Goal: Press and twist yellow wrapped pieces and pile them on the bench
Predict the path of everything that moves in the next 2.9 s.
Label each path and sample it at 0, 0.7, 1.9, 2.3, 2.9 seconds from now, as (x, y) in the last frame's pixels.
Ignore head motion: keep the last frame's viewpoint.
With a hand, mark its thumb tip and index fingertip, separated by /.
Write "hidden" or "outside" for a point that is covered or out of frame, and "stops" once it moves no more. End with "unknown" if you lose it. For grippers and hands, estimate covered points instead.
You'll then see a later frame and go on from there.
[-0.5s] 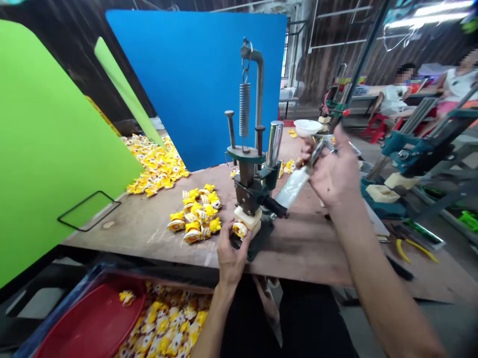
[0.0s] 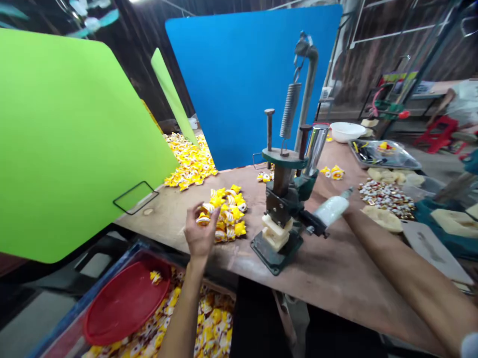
white-wrapped press lever: (331, 210) (331, 210) (291, 237) (330, 209) (330, 209)
yellow and white toy piece: hidden (285, 274) hidden (258, 236) (219, 212)
left hand: (219, 210)/(205, 206) (284, 302)/(276, 275) unknown

